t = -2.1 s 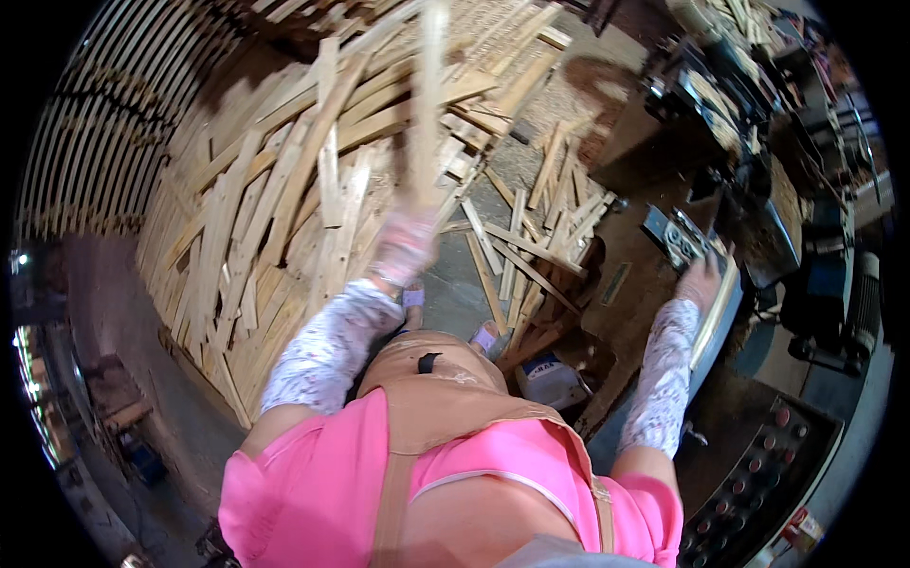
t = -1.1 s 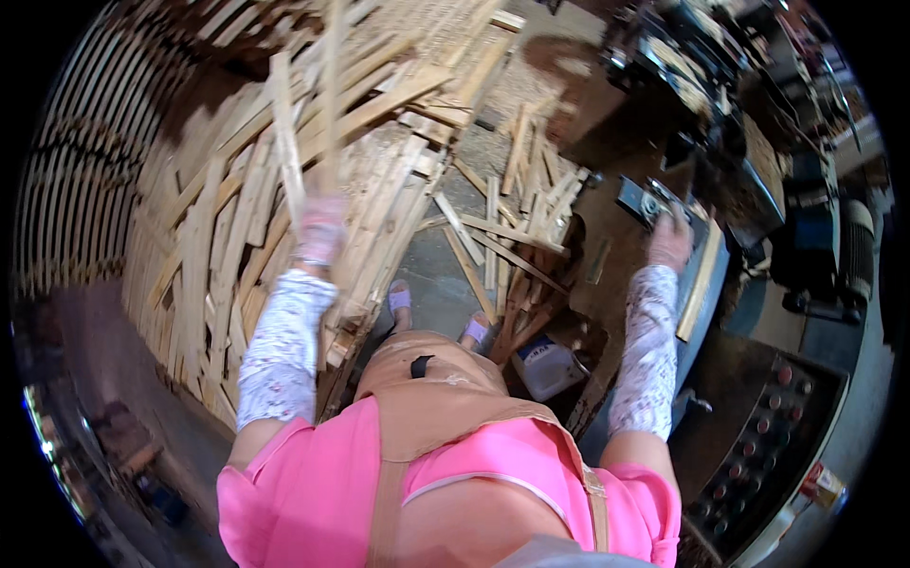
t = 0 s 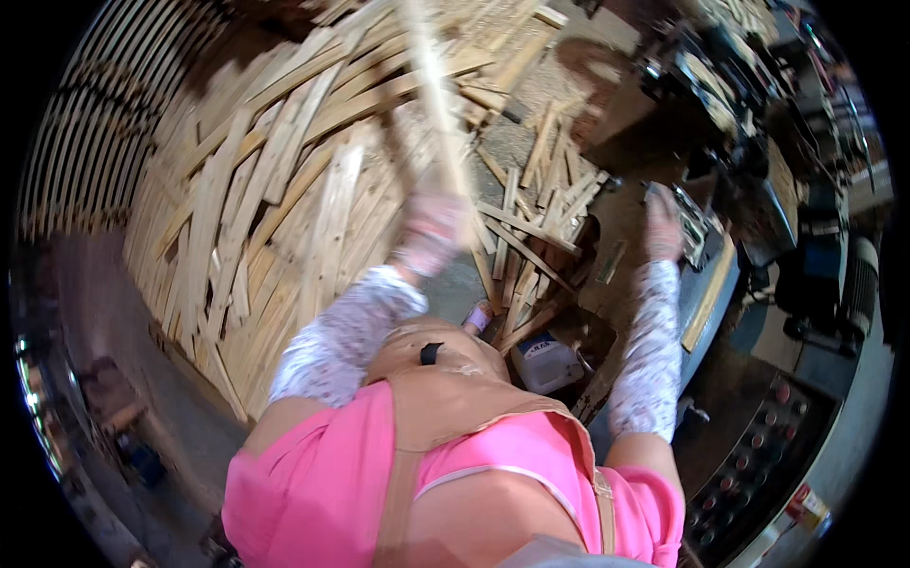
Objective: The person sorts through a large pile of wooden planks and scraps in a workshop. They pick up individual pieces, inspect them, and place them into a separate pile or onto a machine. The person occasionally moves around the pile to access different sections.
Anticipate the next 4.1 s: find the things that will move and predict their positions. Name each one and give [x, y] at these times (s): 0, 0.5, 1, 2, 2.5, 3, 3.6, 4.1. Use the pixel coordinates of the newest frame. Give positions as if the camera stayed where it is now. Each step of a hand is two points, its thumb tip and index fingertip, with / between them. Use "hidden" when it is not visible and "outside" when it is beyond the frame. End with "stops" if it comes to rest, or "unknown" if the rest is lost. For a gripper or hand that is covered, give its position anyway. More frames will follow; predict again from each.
pale wooden slat: [438, 114] [697, 325] [715, 296] hidden hidden hidden hidden hidden
pale wooden slat: [337, 213] [344, 187] [430, 146] [708, 295] hidden hidden hidden hidden
pale wooden slat: [321, 220] [329, 197] [422, 167] [492, 173] [690, 325] [711, 314] hidden hidden
pale wooden slat: hidden hidden hidden [250, 198] [261, 192] [294, 140] [380, 191] [384, 186]
pale wooden slat: hidden hidden hidden hidden hidden [193, 222] [196, 218] [223, 220]
left hand: [470, 214]/[467, 212] [350, 245]/[314, 217] [430, 171]/[426, 165] [526, 200]/[531, 194] [263, 243]/[239, 235] [338, 181]/[349, 174] [213, 226]/[190, 233] [223, 251]/[225, 260]
right hand: [658, 210]/[659, 200] [661, 382]/[674, 374] [665, 220]/[669, 205] [602, 203]/[604, 189] [654, 381]/[672, 373] [622, 188]/[627, 168] [409, 180]/[423, 179] [410, 171]/[418, 176]

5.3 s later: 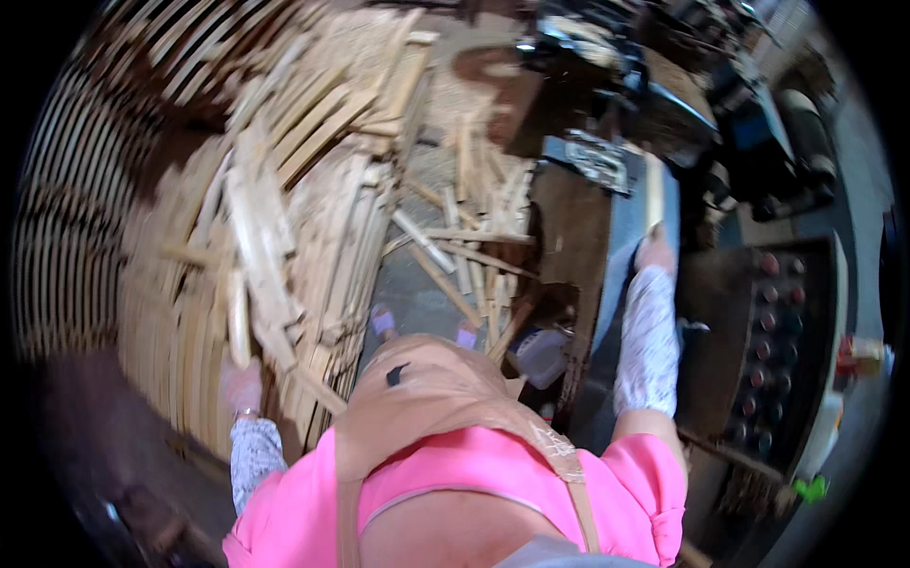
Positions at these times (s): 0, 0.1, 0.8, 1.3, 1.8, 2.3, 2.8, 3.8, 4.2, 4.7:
pale wooden slat: [653, 192] [653, 171] hidden hidden hidden hidden hidden hidden hidden hidden
pale wooden slat: [239, 312] [256, 326] [646, 224] [657, 219] [657, 219] hidden hidden hidden hidden hidden
pale wooden slat: [256, 241] [256, 241] [256, 211] [267, 186] [616, 206] [659, 198] hidden hidden hidden hidden
pale wooden slat: hidden hidden [237, 218] [277, 216] [413, 154] [385, 167] [651, 223] [645, 161] hidden hidden
tan wooden slat: hidden hidden [198, 253] [198, 253] [198, 253] [198, 253] [252, 205] [569, 188] [660, 189] [627, 184]
yellowish wooden slat: [192, 256] [192, 256] [192, 256] [192, 256] [192, 256] [192, 256] [192, 256] [192, 256] [231, 244] [202, 262]
left hand: [254, 358]/[237, 350] [262, 365]/[243, 349] [291, 240]/[246, 233] [296, 226]/[291, 222] [415, 194]/[427, 174] [412, 191]/[419, 182] [263, 241]/[234, 242] [330, 268]/[332, 257] [308, 247]/[318, 242] [298, 229]/[307, 234]
right hand: [648, 236]/[657, 225] [632, 188]/[641, 174] [622, 316]/[641, 299] [618, 199]/[620, 194] [610, 273]/[615, 259] [620, 171]/[622, 160] [629, 310]/[646, 296] [589, 241]/[597, 221] [658, 219]/[664, 229] [394, 220]/[393, 200]

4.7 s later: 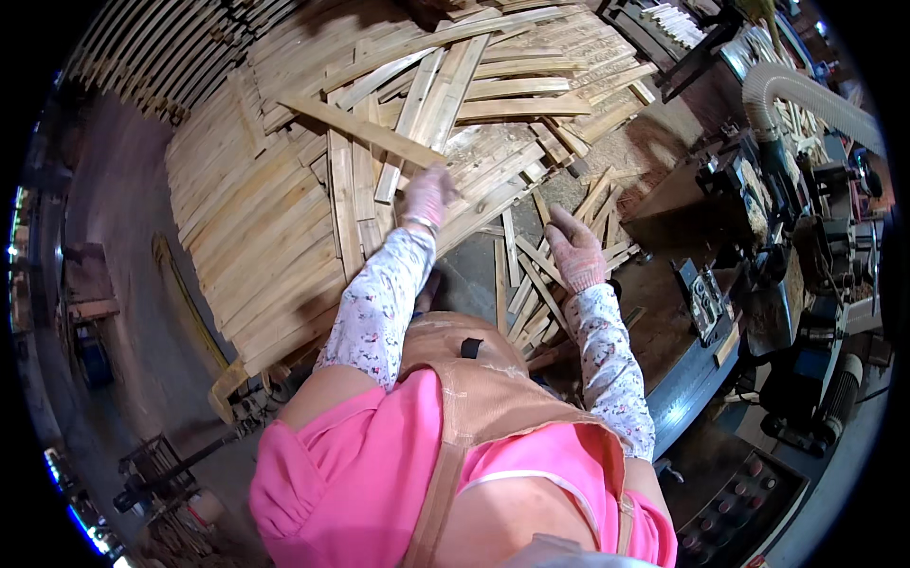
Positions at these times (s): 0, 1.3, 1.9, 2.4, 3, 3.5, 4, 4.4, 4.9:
yellowish wooden slat: [363, 131] [711, 366] hidden hidden hidden hidden hidden hidden hidden
tan wooden slat: [455, 92] [503, 151] [675, 413] [714, 361] [714, 361] hidden hidden hidden hidden
tan wooden slat: hidden [337, 159] [334, 97] [553, 48] [669, 406] [708, 369] [708, 369] hidden hidden
curved pale wooden slat: hidden hidden [364, 77] [578, 114] [677, 429] [732, 374] [670, 403] [720, 360] hidden
pale wooden slat: hidden hidden [457, 98] [457, 98] [457, 98] [457, 98] [449, 85] [461, 112] [632, 185]
pale wooden slat: hidden hidden [438, 102] [438, 102] [438, 102] [438, 102] [433, 89] [447, 126] [453, 101]
pale wooden slat: [408, 125] [408, 125] [408, 125] [408, 125] [408, 125] [408, 125] [416, 108] [439, 135] [443, 124]
left hand: [441, 163]/[446, 173] [514, 155]/[531, 152] [381, 98]/[368, 69] [550, 193]/[553, 189] [569, 342]/[571, 326] [533, 172]/[509, 126] [434, 160]/[400, 129] [457, 162]/[444, 165] [508, 185]/[514, 160]
right hand: [545, 229]/[551, 210] [583, 253]/[579, 240] [619, 453]/[632, 456] [671, 284]/[676, 275] [597, 463]/[619, 467] [671, 404]/[688, 408] [613, 455]/[632, 459] [682, 374]/[695, 375] [594, 300]/[604, 284]

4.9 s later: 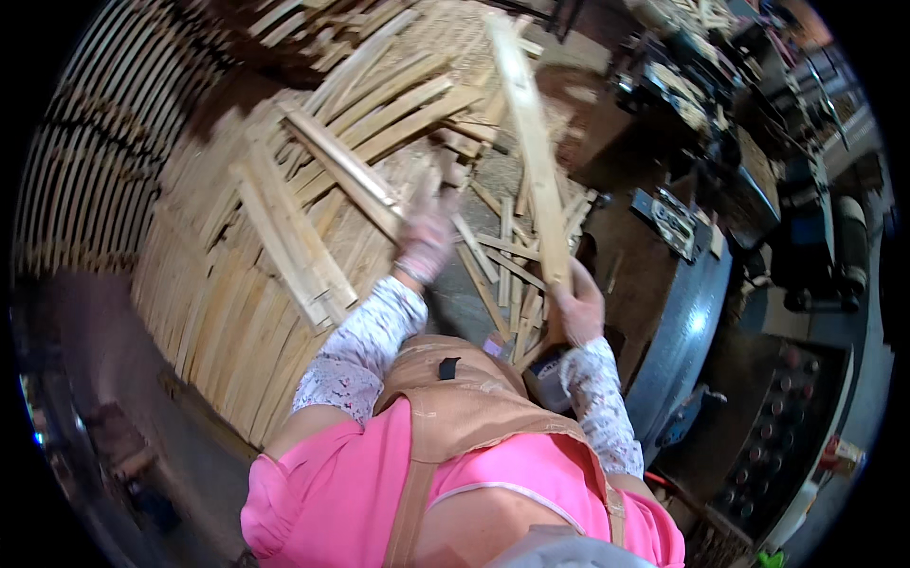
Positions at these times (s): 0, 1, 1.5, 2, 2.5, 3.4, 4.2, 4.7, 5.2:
pale wooden slat: [532, 156] [723, 265] hidden hidden hidden hidden hidden hidden hidden
pale wooden slat: [344, 156] [635, 185] [707, 288] [708, 255] hidden hidden hidden hidden hidden
pale wooden slat: [346, 182] [605, 214] [494, 214] [528, 165] [693, 315] [725, 230] hidden hidden hidden
curved pale wooden slats: [301, 220] [301, 220] [301, 220] [301, 220] [277, 203] [684, 338] [688, 317] [706, 284] [731, 272]
tan wooden slat: hidden hidden hidden hidden hidden [320, 236] [274, 210] [288, 254] [584, 194]
curved pale wooden slat: hidden hidden hidden hidden hidden [311, 239] [268, 218] [283, 254] [573, 209]
curved pale wooden slats: hidden hidden hidden [270, 245] [270, 245] [270, 245] [260, 226] [280, 255] [539, 188]
left hand: [429, 208]/[426, 181] [591, 238]/[580, 228] [495, 230]/[492, 238] [533, 200]/[520, 184] [319, 247]/[281, 240] [560, 261]/[550, 236] [325, 263]/[274, 259] [311, 268]/[285, 260] [540, 257]/[558, 232]
right hand: [553, 277]/[559, 257] [585, 284]/[616, 257] [672, 351]/[679, 346] [532, 239]/[524, 227] [670, 377]/[682, 373] [619, 427]/[650, 421] [650, 392]/[668, 388] [688, 330]/[705, 327] [537, 282]/[559, 245]

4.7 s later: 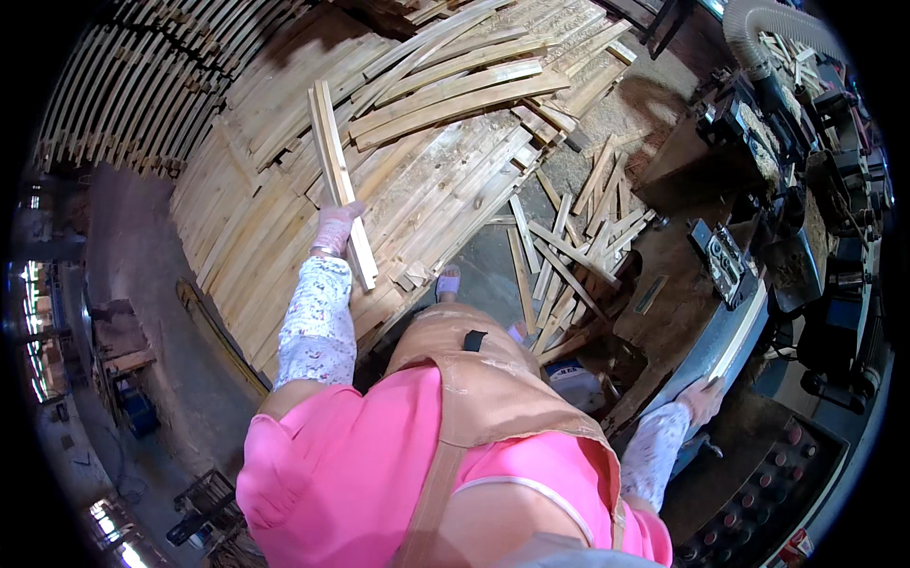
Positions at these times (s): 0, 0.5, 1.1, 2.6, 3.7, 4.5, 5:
curved pale wooden slats: [739, 337] [770, 329] hidden hidden hidden hidden hidden
tan wooden slat: [348, 185] [662, 203] [735, 360] hidden hidden hidden hidden
curved pale wooden slat: [343, 185] [650, 214] [757, 377] [762, 333] hidden hidden hidden
curved pale wooden slats: [337, 187] [619, 191] [652, 271] [710, 182] [768, 305] [742, 320] [741, 330]
tan wooden slats: hidden hidden hidden hidden [428, 50] [454, 90] [484, 71]
tan wooden slat: hidden hidden hidden hidden hidden [525, 83] [586, 151]
left hand: [365, 208]/[340, 194] [600, 254]/[621, 237] [619, 292]/[620, 296] [693, 262]/[685, 254] [469, 60]/[431, 43] [426, 131]/[409, 106] [473, 109]/[466, 104]
right hand: [708, 377]/[724, 380] [587, 280]/[617, 251] [677, 416]/[699, 415] [660, 309]/[694, 291] [680, 413]/[694, 411] [675, 393]/[697, 392] [701, 368]/[707, 369]

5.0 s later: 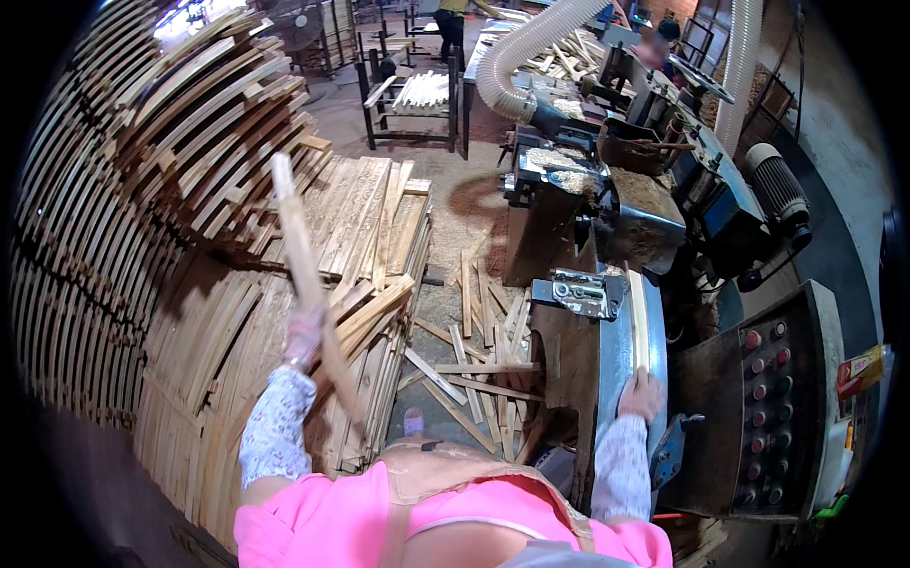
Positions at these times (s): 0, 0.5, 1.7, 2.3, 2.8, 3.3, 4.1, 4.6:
curved pale wooden slats: [638, 327] [648, 301] hidden hidden hidden hidden hidden hidden
tan wooden slats: [313, 284] [612, 319] [645, 408] [635, 318] hidden hidden hidden hidden
tan wooden slat: [353, 315] [353, 315] [354, 327] [413, 239] [625, 420] [645, 314] hidden hidden
curved pale wooden slat: hidden [359, 331] [372, 321] [424, 276] [636, 429] [669, 290] [640, 315] [620, 287]
curved tan wooden slat: hidden [341, 377] [341, 377] [341, 377] [341, 377] [361, 347] [383, 329] [517, 305]
left hand: [325, 313]/[321, 310] [597, 387]/[601, 382] [353, 368]/[341, 334] [430, 280]/[422, 268] [535, 396]/[529, 383] [407, 351]/[392, 334] [369, 355]/[364, 348] [376, 328]/[348, 302]
right hand: [634, 379]/[641, 375] [600, 448]/[625, 425] [635, 481]/[648, 475] [565, 332]/[571, 315] [600, 514]/[630, 501] [645, 359]/[665, 352] [640, 359]/[651, 354] [549, 358]/[553, 346]

